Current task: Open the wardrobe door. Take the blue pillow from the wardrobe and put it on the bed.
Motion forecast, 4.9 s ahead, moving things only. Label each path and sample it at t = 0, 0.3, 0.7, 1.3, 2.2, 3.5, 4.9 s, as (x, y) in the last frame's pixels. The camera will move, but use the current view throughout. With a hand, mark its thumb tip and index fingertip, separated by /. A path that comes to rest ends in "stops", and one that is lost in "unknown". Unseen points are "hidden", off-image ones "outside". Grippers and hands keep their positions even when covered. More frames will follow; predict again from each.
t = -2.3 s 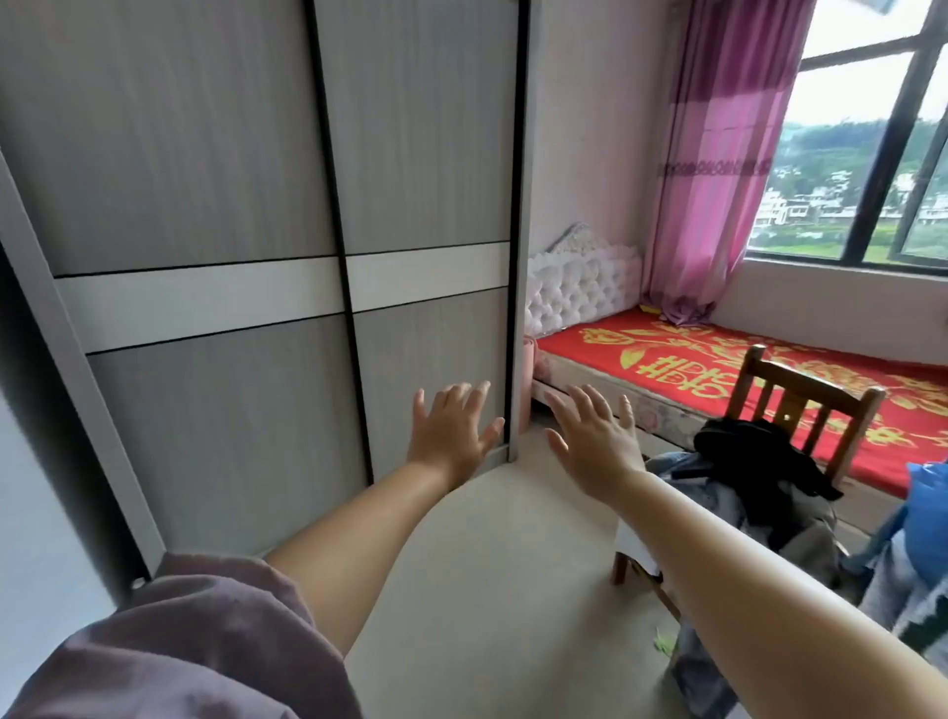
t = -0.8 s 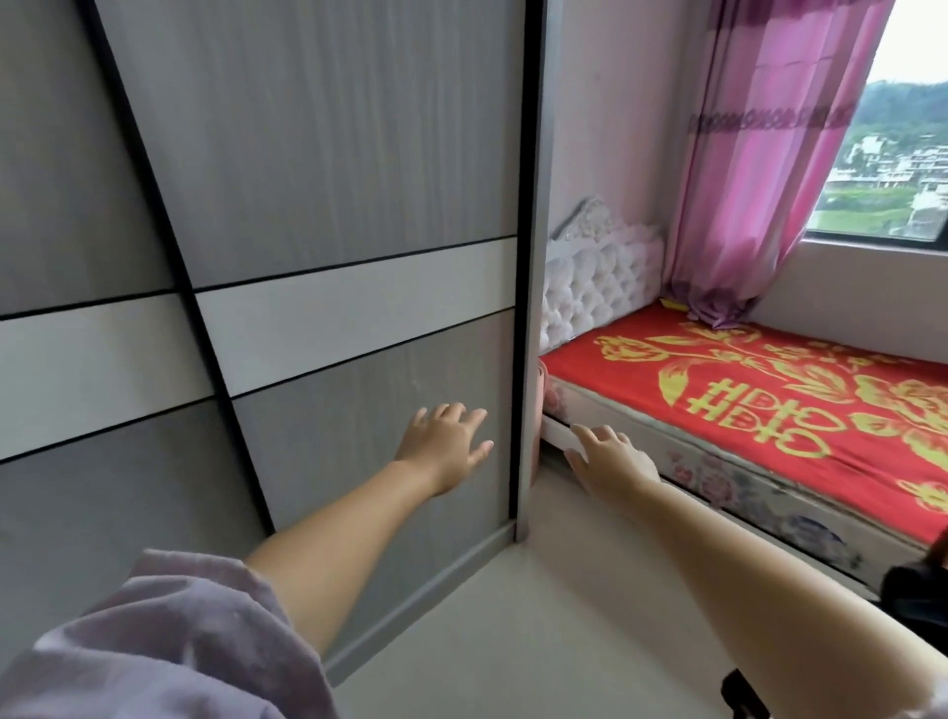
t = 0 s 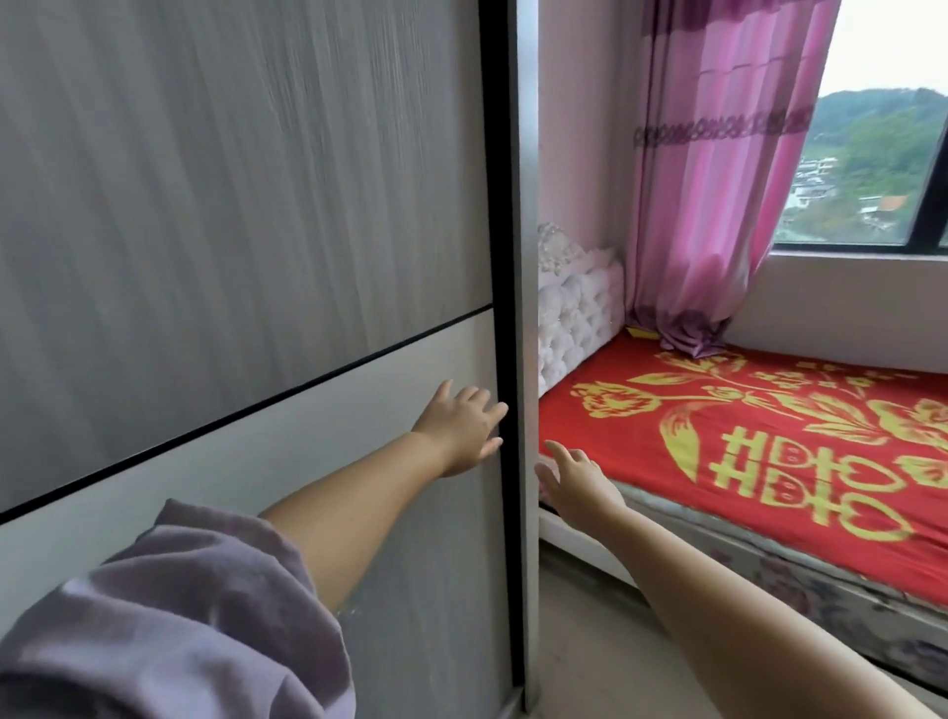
gray sliding wardrobe door: (289, 371) (289, 371) (293, 375) (179, 415) outside outside hidden
left hand: (497, 434)/(498, 401) (489, 343)/(500, 328) (495, 330)/(495, 323) (418, 364)/(421, 358) outside (247, 635)/(220, 614) (300, 676)/(280, 652)
right hand: (538, 459)/(547, 436) (483, 392)/(508, 374) (492, 377)/(498, 389) (429, 411)/(432, 424) outside/(51, 679) (315, 580)/(323, 565) (332, 633)/(320, 613)

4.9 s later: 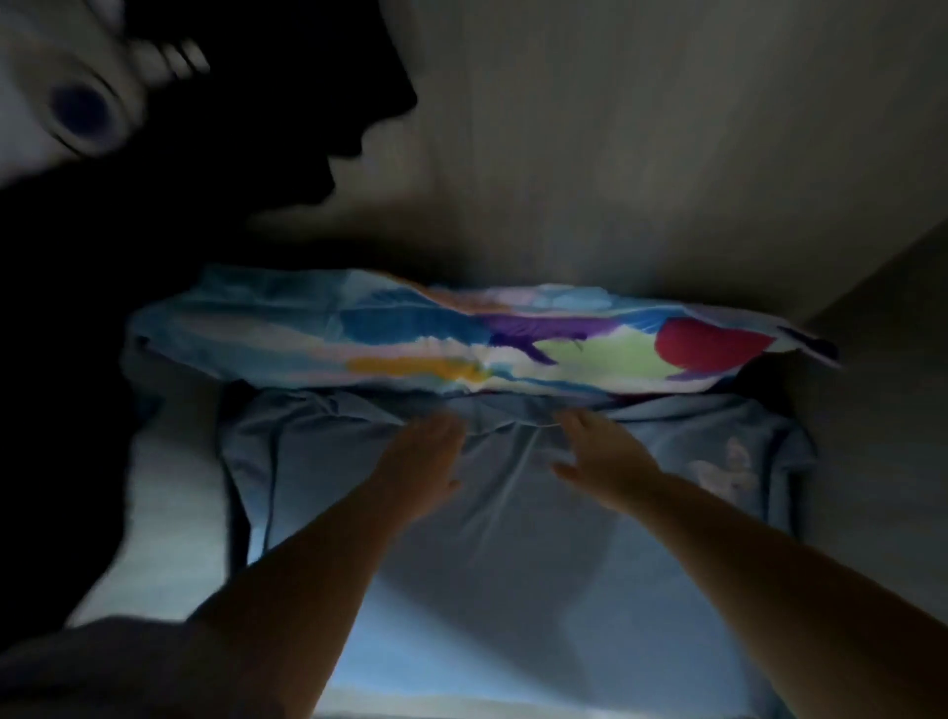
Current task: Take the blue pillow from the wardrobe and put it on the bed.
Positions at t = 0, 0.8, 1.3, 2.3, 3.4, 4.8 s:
blue pillow: (518, 549) (539, 658) (571, 658) hidden hidden hidden
left hand: (463, 477)/(462, 409) (432, 569)/(423, 507) (380, 579)/(372, 561) unknown
right hand: (548, 462)/(553, 404) (552, 565)/(568, 535) (594, 687)/(609, 616) unknown

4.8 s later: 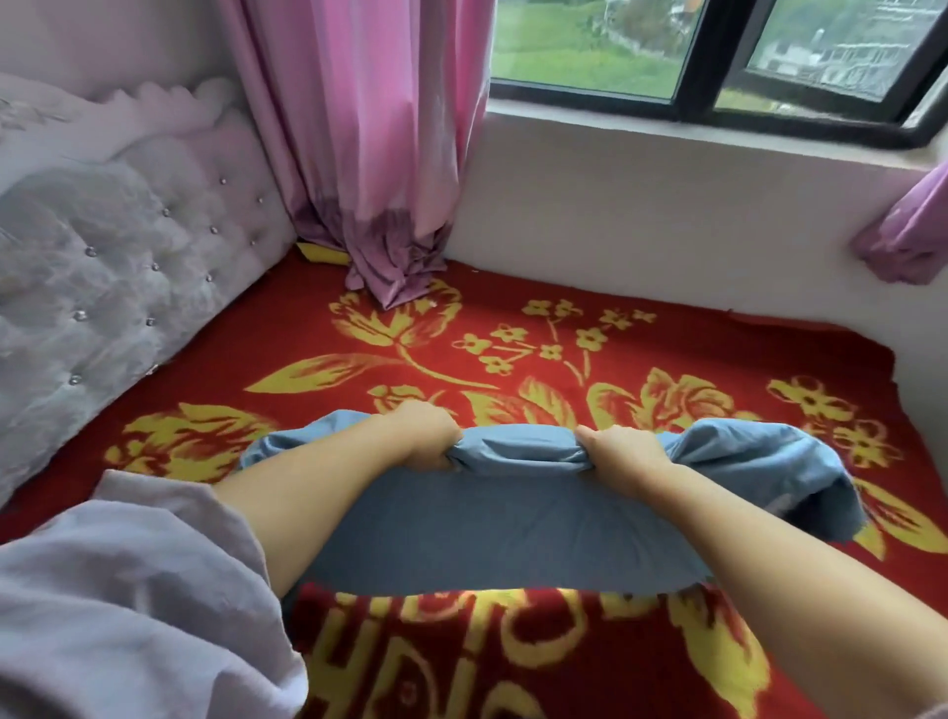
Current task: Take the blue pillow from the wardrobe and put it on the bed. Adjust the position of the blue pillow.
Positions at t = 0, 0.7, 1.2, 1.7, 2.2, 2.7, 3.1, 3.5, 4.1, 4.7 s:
blue pillow: (526, 516) (451, 415) (331, 336) (383, 296) (368, 263) (303, 244) (305, 224) (298, 268) (307, 266) (310, 274)
left hand: (456, 460)/(437, 446) (378, 370)/(362, 367) (264, 314)/(250, 314) (324, 273)/(311, 280) (301, 246)/(291, 254) (252, 242)/(244, 253) (242, 218)/(234, 227) (233, 281)/(213, 281) (239, 328)/(237, 357) (209, 249)/(179, 245)
right hand: (597, 453)/(587, 442) (477, 346)/(486, 331) (360, 282)/(362, 267) (389, 236)/(390, 221) (362, 205)/(362, 186) (294, 187)/(294, 188) (282, 185)/(283, 181) (269, 238)/(255, 233) (289, 256)/(277, 249) (245, 223)/(225, 213)

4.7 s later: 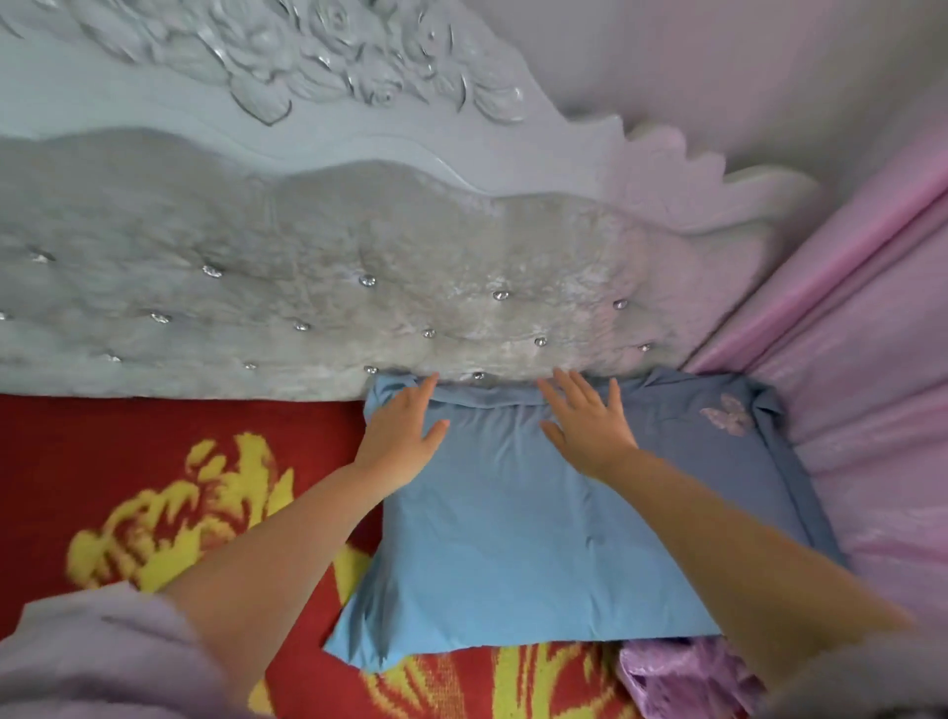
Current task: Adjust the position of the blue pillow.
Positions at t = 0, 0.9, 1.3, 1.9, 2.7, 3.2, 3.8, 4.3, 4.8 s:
left hand: (444, 416)/(429, 370) (510, 290)/(542, 200) (797, 673)/(807, 529) (317, 508)/(350, 403) outside/(444, 656) unknown
right hand: (543, 417)/(543, 373) (633, 357)/(694, 259) outside (463, 605)/(513, 479) unknown

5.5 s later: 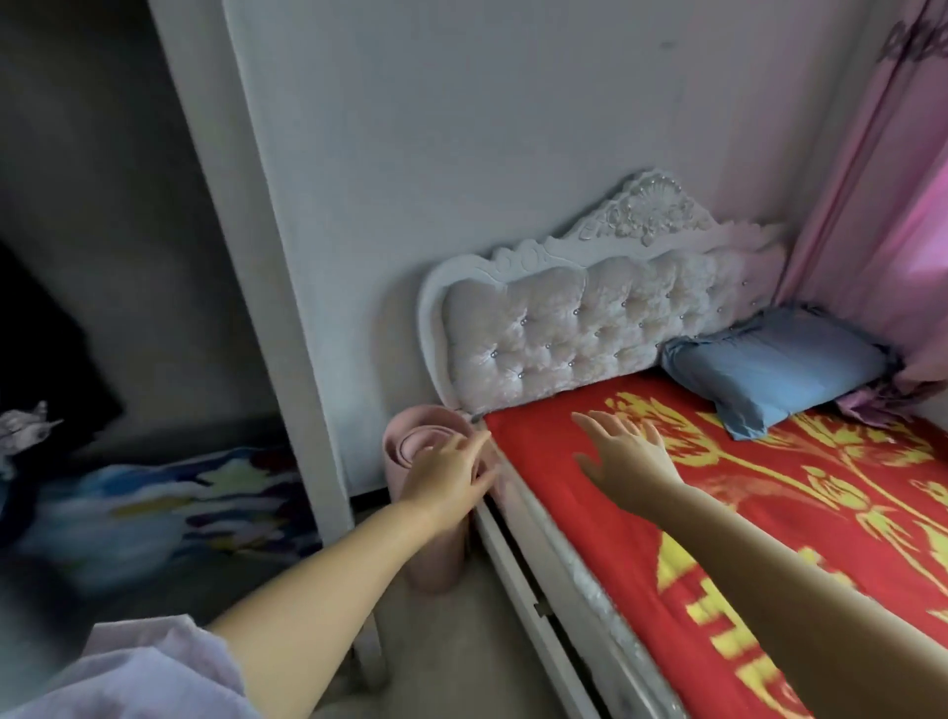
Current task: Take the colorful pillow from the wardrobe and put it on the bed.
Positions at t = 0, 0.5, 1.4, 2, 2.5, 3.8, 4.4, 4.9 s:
colorful feather-print pillow: (178, 511) (178, 511) (178, 511) (178, 511) (188, 495) (178, 525) outside outside
left hand: (493, 468)/(489, 432) (103, 569)/(99, 526) (96, 489)/(96, 471) (137, 494)/(136, 463) (148, 503)/(148, 481) (180, 468)/(205, 464) (282, 708)/(291, 673) (475, 662)/(480, 639)
right hand: (572, 452)/(572, 408) (244, 537)/(247, 491) (155, 476)/(166, 455) (202, 477)/(207, 450) (215, 483)/(222, 460) (197, 516)/(232, 514) outside outside

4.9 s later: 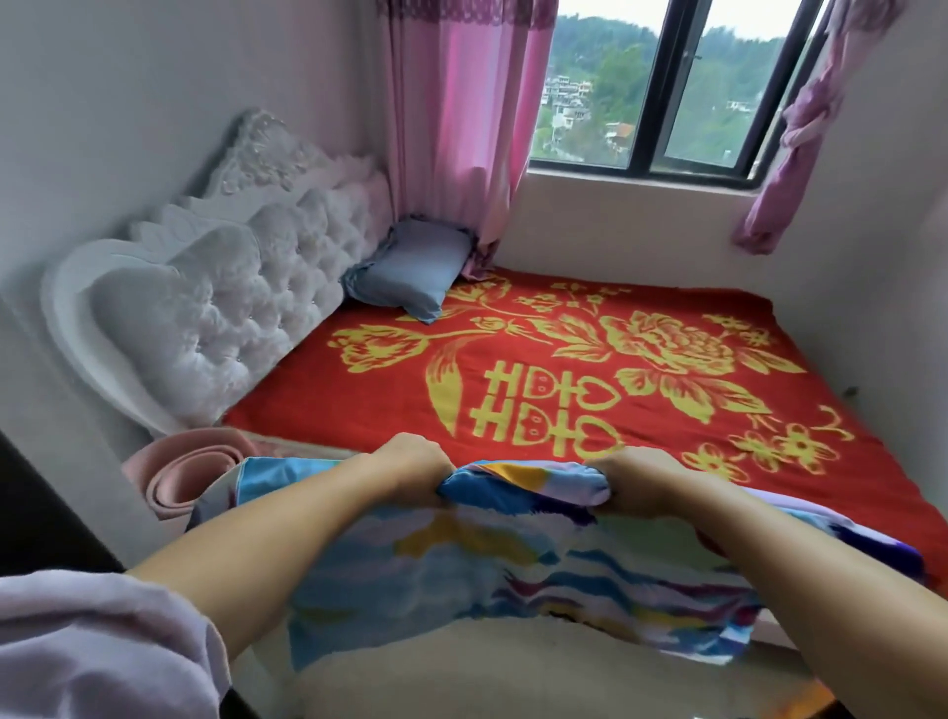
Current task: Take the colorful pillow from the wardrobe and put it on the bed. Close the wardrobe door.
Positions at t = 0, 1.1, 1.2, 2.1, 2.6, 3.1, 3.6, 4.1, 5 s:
colorful feather-print pillow: (526, 556) (438, 324) (424, 320) (352, 367) (359, 347) (360, 355) (359, 355) (359, 347) (359, 347)
left hand: (450, 495)/(438, 488) (399, 313)/(387, 314) (387, 312)/(376, 312) (317, 352)/(306, 342) (323, 330)/(311, 333) (315, 346)/(303, 348) (306, 360)/(288, 355) (338, 314)/(336, 302) (340, 281)/(328, 267)
right hand: (586, 498)/(590, 491) (460, 295)/(461, 294) (440, 290)/(443, 290) (386, 362)/(404, 349) (404, 349)/(413, 353) (396, 354)/(414, 356) (389, 365)/(406, 374) (363, 314)/(371, 303) (402, 276)/(400, 261)

